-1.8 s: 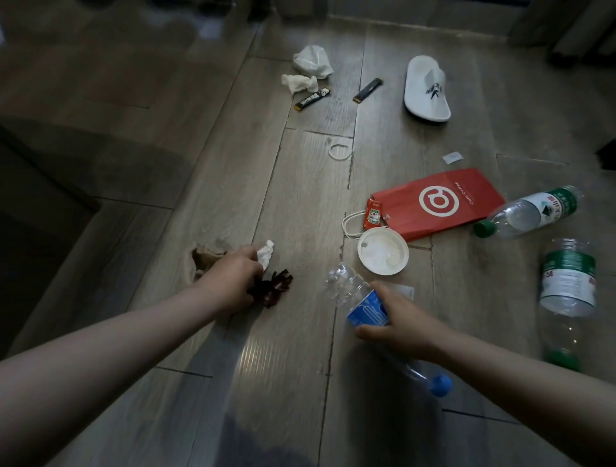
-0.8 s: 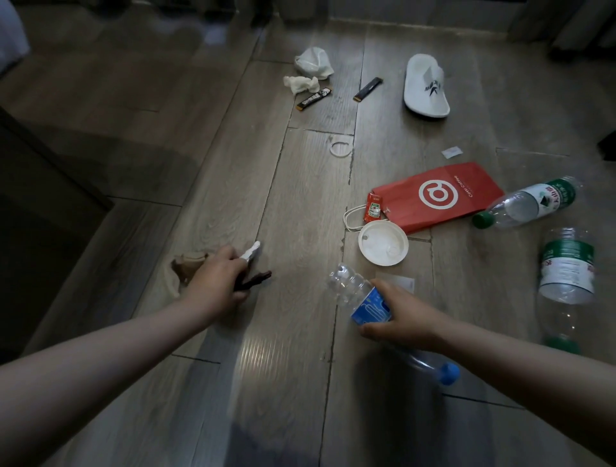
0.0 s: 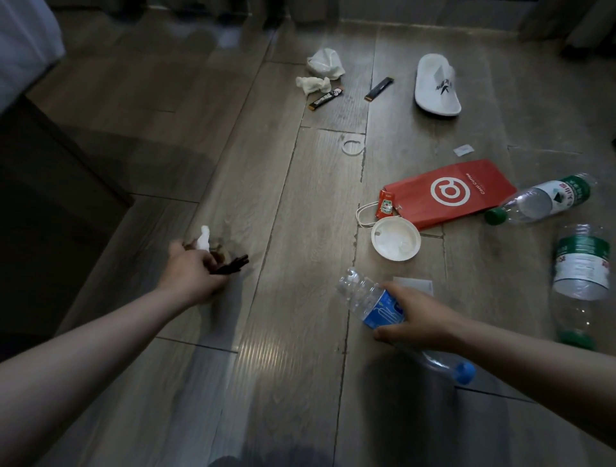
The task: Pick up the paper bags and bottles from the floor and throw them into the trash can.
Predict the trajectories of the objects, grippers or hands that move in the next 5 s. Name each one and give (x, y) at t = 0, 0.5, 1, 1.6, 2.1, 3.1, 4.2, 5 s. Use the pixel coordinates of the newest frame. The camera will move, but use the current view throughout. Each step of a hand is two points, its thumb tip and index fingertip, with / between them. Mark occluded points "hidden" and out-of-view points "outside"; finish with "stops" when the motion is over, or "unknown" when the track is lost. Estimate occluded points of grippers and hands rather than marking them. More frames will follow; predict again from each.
clear bottle with blue label: (400, 324) (404, 322) (405, 312) (402, 318) (401, 317) (475, 204) hidden hidden
brown paper cup holder: (214, 254) (205, 265) (226, 302) (203, 304) (204, 304) outside hidden hidden
dark wrapper and white tissue bunch: (220, 259) (226, 256) (245, 261) (189, 271) (203, 279) (276, 153) hidden hidden
left hand: (229, 276)/(218, 272) (236, 269)/(222, 264) (252, 272)/(248, 269) (192, 289)/(190, 276) (212, 276)/(206, 266) (293, 152)/(275, 148) unknown
right hand: (373, 328)/(373, 282) (376, 326)/(375, 280) (379, 318)/(379, 272) (376, 326)/(372, 284) (372, 323)/(370, 279) (442, 202)/(465, 153) unknown

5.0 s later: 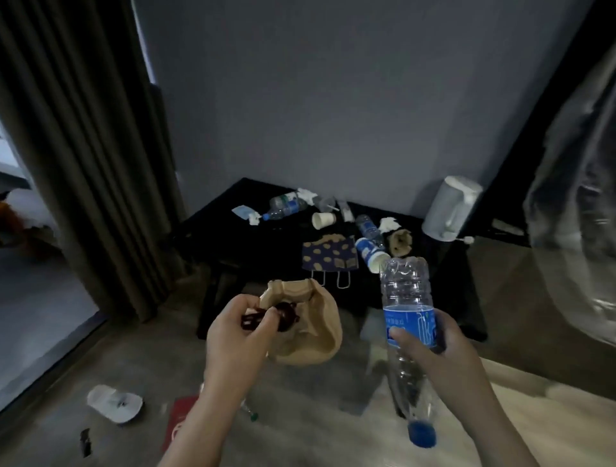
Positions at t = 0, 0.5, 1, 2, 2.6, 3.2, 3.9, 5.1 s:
clear bottle with blue label: (411, 345) outside outside outside outside outside outside outside
brown paper cup holder: (303, 322) (598, 391) outside outside outside outside outside outside
dark wrapper and white tissue bunch: (271, 317) (557, 363) outside outside outside outside outside outside
left hand: (274, 310)/(273, 314) outside outside outside outside outside outside outside
right hand: (392, 327)/(412, 310) outside outside outside outside outside outside outside

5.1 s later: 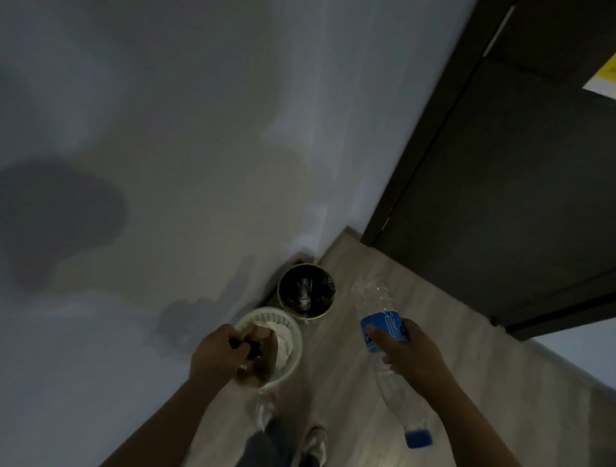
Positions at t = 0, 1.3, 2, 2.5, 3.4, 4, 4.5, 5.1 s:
clear bottle with blue label: (391, 356) (347, 295) (330, 270) (298, 257) hidden hidden hidden hidden
brown paper cup holder: (257, 355) (280, 322) (280, 322) (280, 322) hidden hidden hidden hidden
dark wrapper and white tissue bunch: (245, 347) (270, 320) (270, 320) (270, 320) hidden hidden hidden hidden
left hand: (244, 343)/(238, 345) (259, 318)/(255, 312) (258, 302)/(255, 300) (258, 303)/(251, 304) unknown
right hand: (369, 327)/(380, 330) (331, 279)/(342, 281) (311, 259)/(329, 259) (305, 264)/(313, 261) outside unknown

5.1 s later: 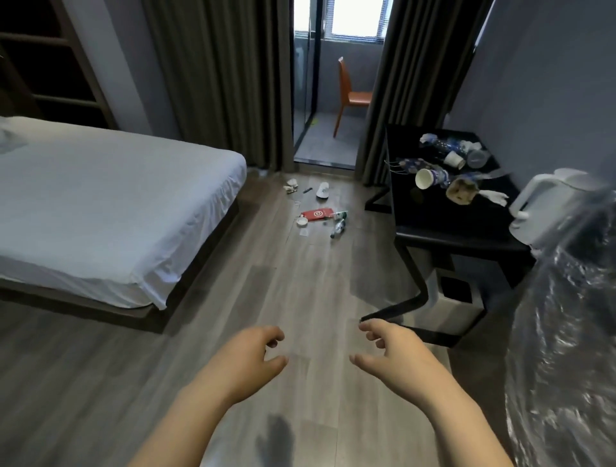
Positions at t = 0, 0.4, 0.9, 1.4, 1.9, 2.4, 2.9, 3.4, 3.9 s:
left hand: (288, 353)/(286, 333) (278, 247)/(276, 238) (265, 175)/(265, 171) (293, 146)/(292, 145) (303, 127)/(302, 128) (303, 124)/(303, 126) (311, 158)/(312, 159) (310, 203)/(310, 203) (304, 224)/(307, 219)
right hand: (349, 351)/(357, 317) (322, 244)/(328, 230) (295, 180)/(302, 176) (316, 147)/(321, 146) (323, 130)/(327, 130) (322, 129)/(327, 130) (333, 161)/(337, 163) (327, 207)/(332, 208) (325, 221)/(331, 218)

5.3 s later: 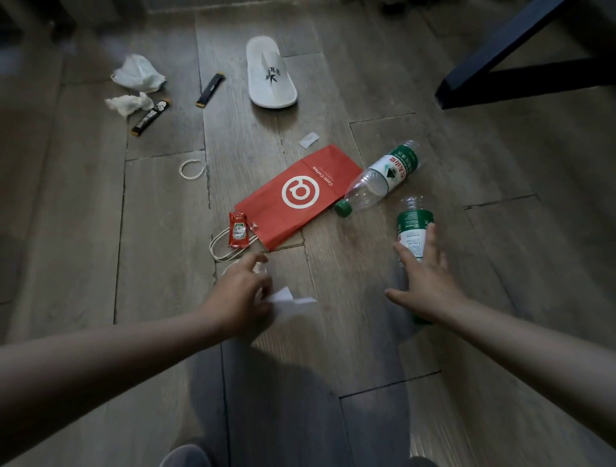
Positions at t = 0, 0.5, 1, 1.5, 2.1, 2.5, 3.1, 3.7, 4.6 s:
red paper bag: (296, 195) (296, 195) (296, 195) (299, 194) (296, 186) (295, 179) (298, 177) (243, 70) hidden
white plastic cup lid: (256, 275) (251, 272) (238, 263) (237, 260) (240, 265) (250, 263) (261, 257) (237, 215) hidden
flat white square sachet: (287, 301) (256, 242) (258, 239) (261, 236) (261, 236) (265, 232) (267, 230) (244, 162) hidden
clear bottle with green label: (416, 250) (417, 252) (404, 247) (403, 245) (403, 253) (398, 253) (401, 259) (488, 206) hidden
left hand: (274, 304)/(270, 297) (253, 251)/(240, 215) (246, 248)/(228, 215) (248, 245)/(235, 217) (257, 243)/(250, 223) (263, 236)/(257, 215) (268, 231)/(262, 223) (242, 141)/(229, 151) unknown
right hand: (383, 289)/(396, 239) (383, 289)/(395, 239) (377, 287)/(384, 238) (377, 288)/(384, 237) (383, 288)/(384, 241) (379, 288)/(381, 242) (377, 285)/(381, 244) (453, 225)/(454, 151) unknown

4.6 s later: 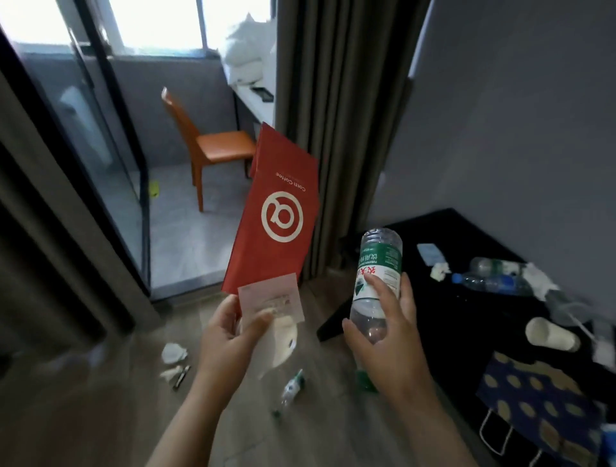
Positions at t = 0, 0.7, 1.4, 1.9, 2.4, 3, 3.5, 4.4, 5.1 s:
red paper bag: (277, 214) outside hidden hidden hidden hidden hidden hidden hidden
white plastic cup lid: (276, 342) outside hidden hidden hidden hidden hidden hidden hidden
flat white square sachet: (271, 300) outside hidden hidden hidden hidden hidden hidden hidden
left hand: (278, 314)/(267, 298) outside unknown

